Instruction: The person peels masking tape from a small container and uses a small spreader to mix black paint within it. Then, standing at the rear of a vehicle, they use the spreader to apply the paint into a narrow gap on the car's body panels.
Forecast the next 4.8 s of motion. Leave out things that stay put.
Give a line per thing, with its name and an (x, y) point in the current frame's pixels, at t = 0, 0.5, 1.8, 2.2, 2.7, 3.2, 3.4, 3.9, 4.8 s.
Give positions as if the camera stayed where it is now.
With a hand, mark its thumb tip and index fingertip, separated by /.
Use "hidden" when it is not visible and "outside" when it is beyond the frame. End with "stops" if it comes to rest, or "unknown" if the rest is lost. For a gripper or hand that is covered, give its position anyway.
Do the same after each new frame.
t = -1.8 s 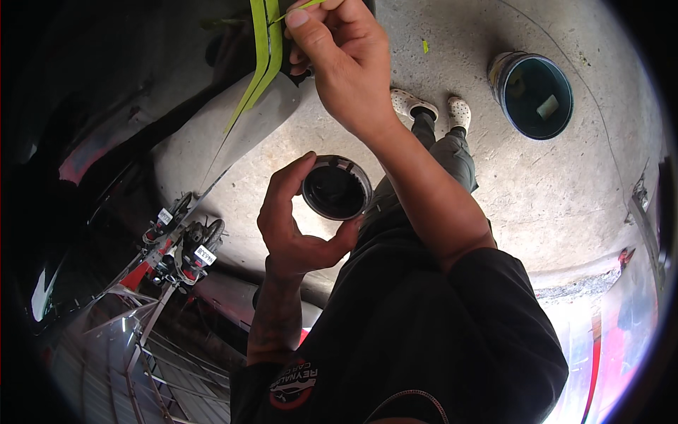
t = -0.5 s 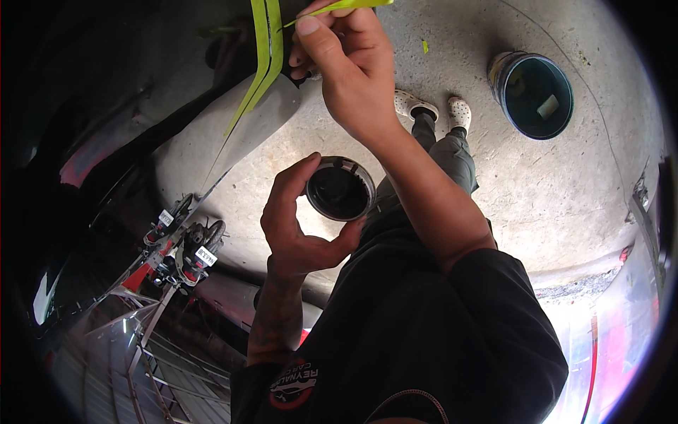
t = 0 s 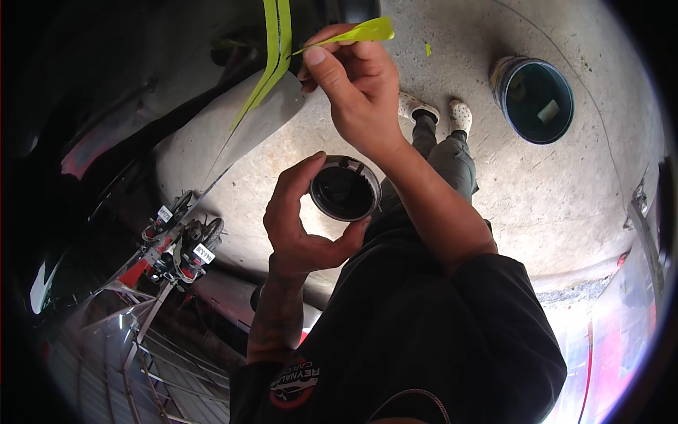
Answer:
small round can of black paint: (344, 189) (349, 192) (502, 252) (499, 253) (482, 250) (397, 235) (352, 221) (309, 203) (303, 202)
small yellow-green spreader: (352, 35) (365, 41) (578, 138) (590, 154) (583, 153) (470, 91) (392, 61) (362, 42) (352, 41)
left hand: (362, 211)/(318, 151) (358, 215)/(320, 152) (491, 265)/(516, 223) (490, 264)/(514, 226) (472, 265)/(489, 221) (396, 253)/(396, 202) (351, 237)/(347, 188) (308, 220)/(303, 171) (303, 218)/(298, 171)
right hand: (309, 54)/(308, 41) (323, 59)/(326, 52) (562, 134)/(555, 125) (578, 147)/(571, 141) (571, 145)/(563, 138) (436, 90)/(430, 85) (349, 62)/(348, 55) (314, 42)/(314, 43) (310, 41)/(309, 41)

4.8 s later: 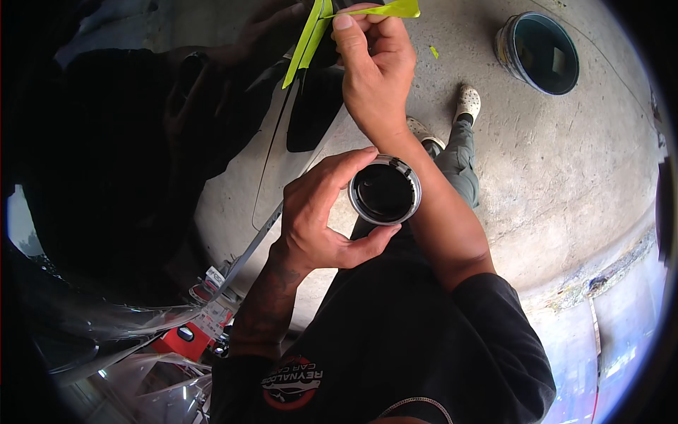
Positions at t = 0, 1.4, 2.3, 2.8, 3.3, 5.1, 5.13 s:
small round can of black paint: (383, 190) (381, 192) (379, 193) (379, 192) (381, 192) (414, 184) (415, 185)
small yellow-green spreader: (379, 11) (377, 12) (379, 12) (377, 10) (377, 9) (590, 67) (591, 70)
left hand: (385, 217)/(371, 147) (382, 218)/(368, 149) (384, 219)/(367, 152) (384, 219)/(368, 151) (385, 218)/(371, 150) (434, 202)/(372, 157) (436, 202)/(374, 159)
right hand: (342, 20)/(341, 23) (341, 21)/(346, 27) (342, 18)/(345, 25) (339, 19)/(344, 28) (338, 19)/(342, 25) (574, 70)/(572, 73) (574, 74)/(573, 77)

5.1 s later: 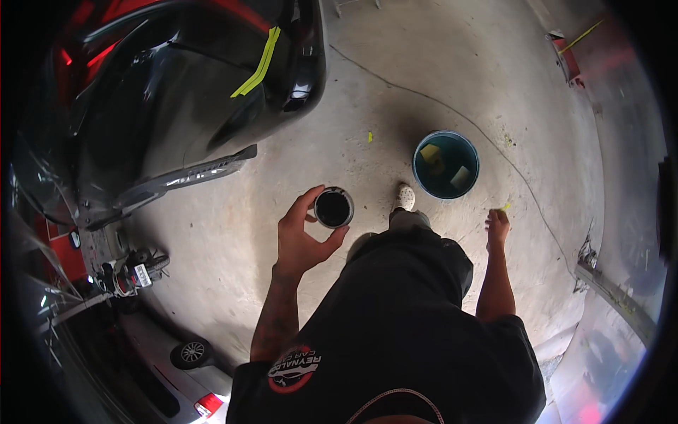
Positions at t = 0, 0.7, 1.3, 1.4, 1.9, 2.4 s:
small round can of black paint: (333, 208) (331, 238) (304, 215) (301, 208) (294, 201) (297, 203)
small yellow-green spreader: (506, 208) (555, 191) hidden hidden hidden hidden
left hand: (339, 225)/(320, 183) (346, 248)/(315, 222) (328, 225)/(292, 204) (321, 214)/(283, 196) (315, 201)/(274, 193) (316, 203)/(276, 197)
right hand: (490, 206)/(488, 208) (544, 184)/(540, 189) (458, 129)/(459, 124) (410, 91)/(411, 87) (301, 38)/(301, 39) (296, 36)/(303, 39)

